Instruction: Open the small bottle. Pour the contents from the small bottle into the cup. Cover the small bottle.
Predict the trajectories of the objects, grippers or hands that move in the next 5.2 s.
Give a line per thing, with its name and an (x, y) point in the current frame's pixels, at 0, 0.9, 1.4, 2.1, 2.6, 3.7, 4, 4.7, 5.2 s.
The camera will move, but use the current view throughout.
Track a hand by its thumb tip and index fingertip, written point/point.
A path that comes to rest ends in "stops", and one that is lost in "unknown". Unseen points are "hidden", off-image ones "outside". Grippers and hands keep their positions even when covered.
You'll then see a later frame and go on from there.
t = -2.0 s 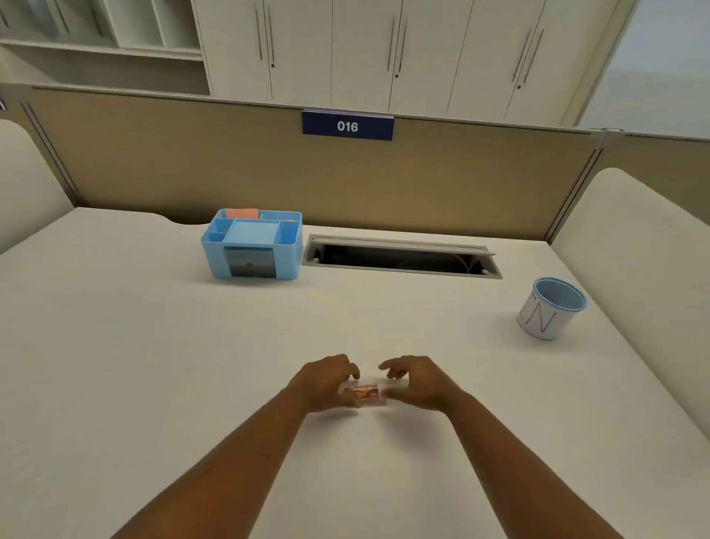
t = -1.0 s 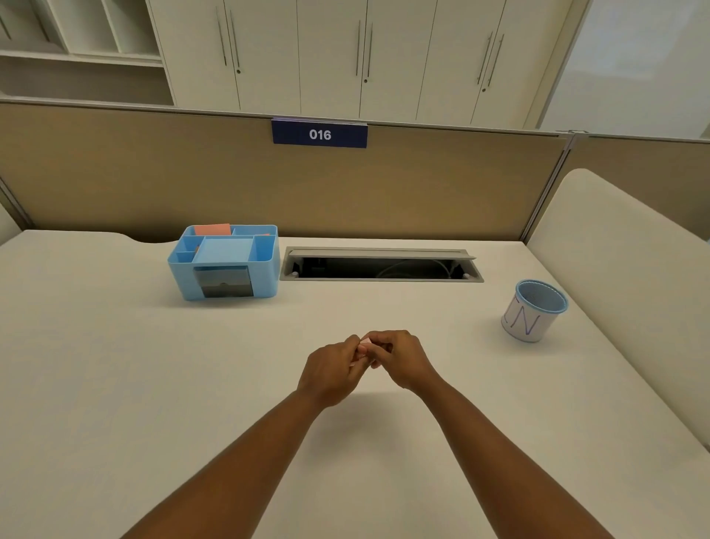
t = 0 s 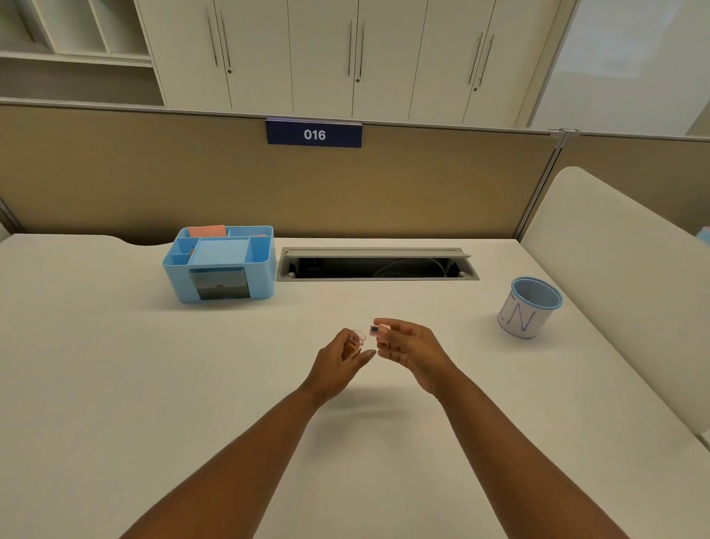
small clear bottle: (358, 340) (338, 346) (399, 331) (551, 307) (550, 292) (544, 288) (550, 287) (535, 277) (414, 280)
pink bottle cap: (378, 331) (389, 382) stops
left hand: (372, 350)/(364, 347) (352, 349)/(345, 337) (409, 329)/(399, 314) (455, 340)/(435, 316) (456, 349)/(435, 321) (456, 349)/(435, 320) (457, 349)/(435, 321) (462, 336)/(444, 318) (418, 275)/(421, 273)
right hand: (376, 328)/(371, 322) (383, 390)/(385, 371) (412, 344)/(406, 333) (554, 310)/(554, 309) (559, 288)/(566, 280) (551, 287)/(562, 281) (553, 284)/(564, 271) (546, 287)/(542, 283) (430, 302)/(421, 306)

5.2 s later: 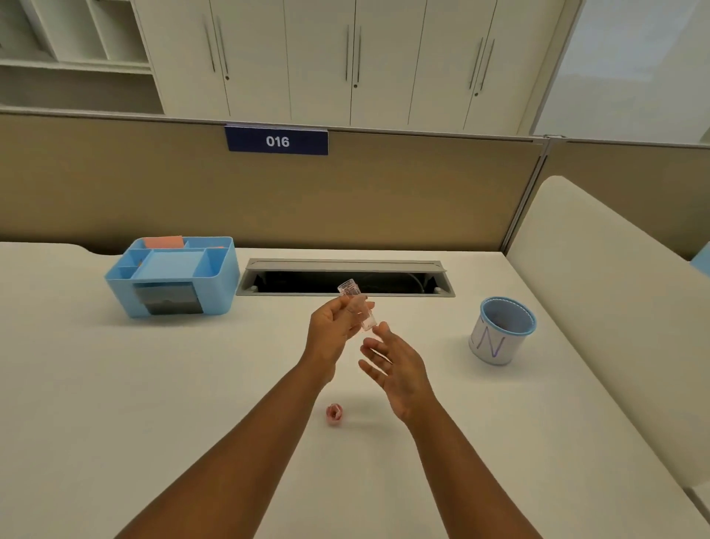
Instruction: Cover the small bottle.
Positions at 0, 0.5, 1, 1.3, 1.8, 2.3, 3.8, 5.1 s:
small clear bottle: (357, 303) (293, 332) (313, 334) (316, 331) (312, 329) (312, 339) stops
pink bottle cap: (334, 413) (332, 400) (327, 314) (335, 312) (336, 323) (328, 334) (329, 342) (327, 334)
left hand: (361, 298)/(367, 295) (300, 323)/(298, 321) (319, 337)/(318, 327) (318, 336)/(319, 322) (314, 335)/(313, 319) (318, 344)/(321, 332) stops
right hand: (375, 328)/(368, 331) (332, 406)/(328, 396) (325, 314)/(324, 297) (328, 314)/(329, 299) (330, 325)/(327, 311) (327, 346)/(327, 312) (327, 343)/(323, 330) (326, 339)/(322, 321)

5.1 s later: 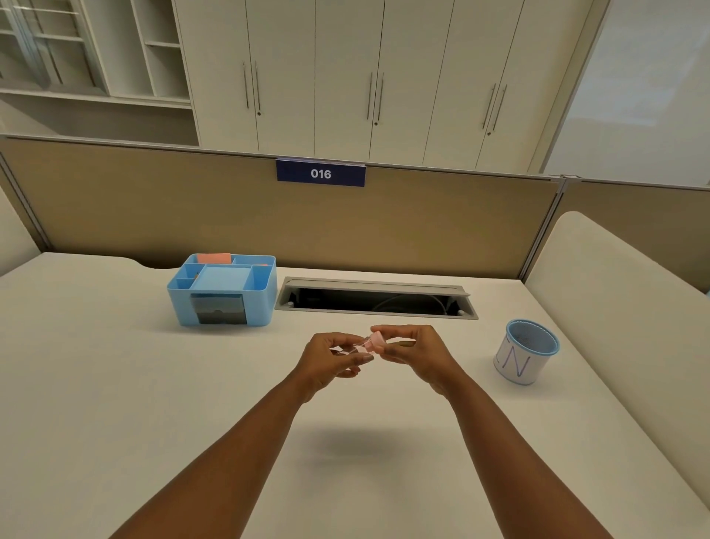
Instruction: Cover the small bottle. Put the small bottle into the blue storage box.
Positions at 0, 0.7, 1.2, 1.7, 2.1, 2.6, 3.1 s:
small clear bottle: (357, 350) (356, 352) (350, 347) (312, 354) (286, 314) (232, 276) (214, 282)
pink bottle cap: (375, 342) (372, 346) (366, 341) (336, 351) (305, 316) (251, 277) (232, 284)
left hand: (370, 354)/(367, 339) (368, 358)/(364, 343) (362, 352)/(358, 340) (325, 362)/(318, 335) (214, 326)/(194, 290) (196, 320)/(187, 280) (197, 324)/(187, 283)
right hand: (375, 347)/(370, 331) (376, 354)/(375, 330) (369, 345)/(368, 334) (333, 359)/(330, 343) (297, 317)/(306, 309) (245, 272)/(254, 270) (229, 277)/(239, 270)

